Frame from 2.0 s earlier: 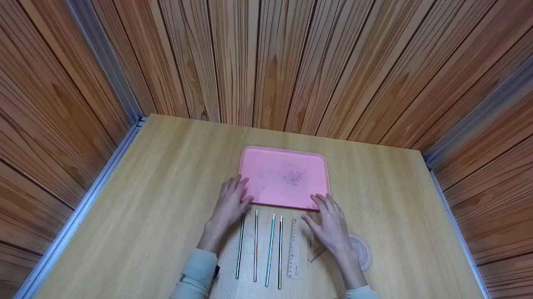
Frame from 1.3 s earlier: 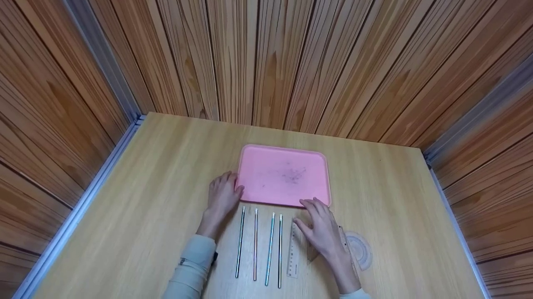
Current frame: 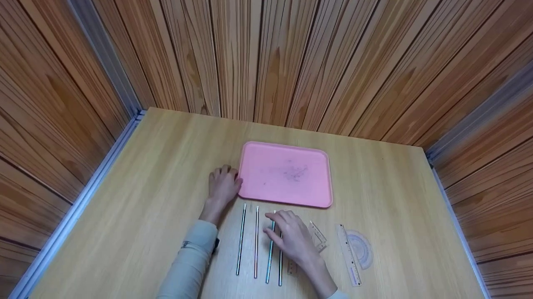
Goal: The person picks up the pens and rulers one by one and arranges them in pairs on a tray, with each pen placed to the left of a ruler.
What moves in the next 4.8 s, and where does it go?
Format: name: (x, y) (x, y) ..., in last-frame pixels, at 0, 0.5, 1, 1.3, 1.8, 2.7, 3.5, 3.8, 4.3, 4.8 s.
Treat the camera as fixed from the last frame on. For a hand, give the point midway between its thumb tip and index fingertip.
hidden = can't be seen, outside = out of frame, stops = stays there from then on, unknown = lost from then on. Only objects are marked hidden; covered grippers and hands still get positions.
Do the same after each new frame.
right hand: (268, 222) (262, 227) (253, 231) (249, 234) (244, 236) (240, 241) (240, 241) (240, 242) (241, 240) (243, 237)

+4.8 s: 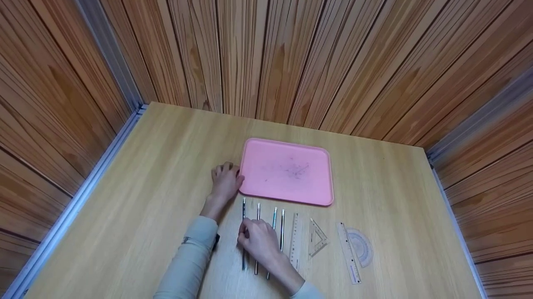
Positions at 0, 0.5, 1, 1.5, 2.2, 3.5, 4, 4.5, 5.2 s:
dark green pencil: (243, 233) (246, 229) (248, 224) (251, 218) (256, 207) (259, 192) (257, 183) (255, 179) (254, 174)
right hand: (245, 233) (247, 229) (250, 224) (253, 217) (257, 205) (260, 190) (259, 182) (258, 177) (255, 174)

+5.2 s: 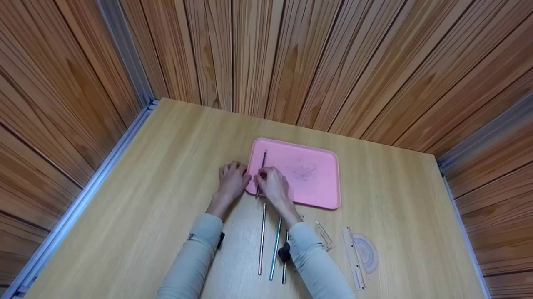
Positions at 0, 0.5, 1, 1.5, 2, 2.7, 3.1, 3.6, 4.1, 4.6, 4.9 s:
right hand: (262, 174) (260, 173) (257, 174) (255, 175) (256, 177) (259, 181) (261, 182) (264, 185) (270, 189) (275, 195) (280, 199)

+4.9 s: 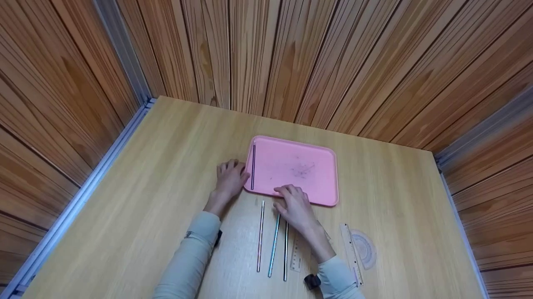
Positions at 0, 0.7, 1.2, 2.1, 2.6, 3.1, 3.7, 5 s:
right hand: (278, 196) (287, 206) (292, 211) (295, 222) (294, 224) (296, 227) (295, 223) (300, 223)

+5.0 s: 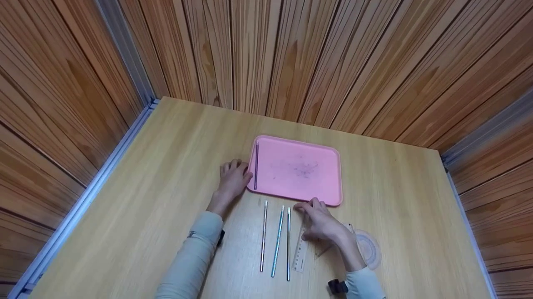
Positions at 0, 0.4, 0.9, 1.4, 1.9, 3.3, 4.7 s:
clear straight ruler: (302, 242) (303, 241) (304, 239) (305, 237) (305, 237) (302, 224) (300, 205)
right hand: (303, 223) (303, 221) (304, 214) (305, 214) (306, 214) (315, 205) (309, 195)

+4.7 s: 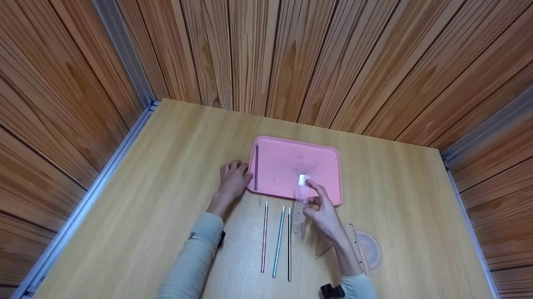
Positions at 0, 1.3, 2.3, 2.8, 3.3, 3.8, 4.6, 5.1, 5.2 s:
clear straight ruler: (301, 205) (291, 192) (286, 180) (283, 179) (280, 176) (276, 175) (271, 172) stops
right hand: (309, 195) (300, 188) (294, 179) (290, 178) (286, 175) (283, 172) (278, 169) stops

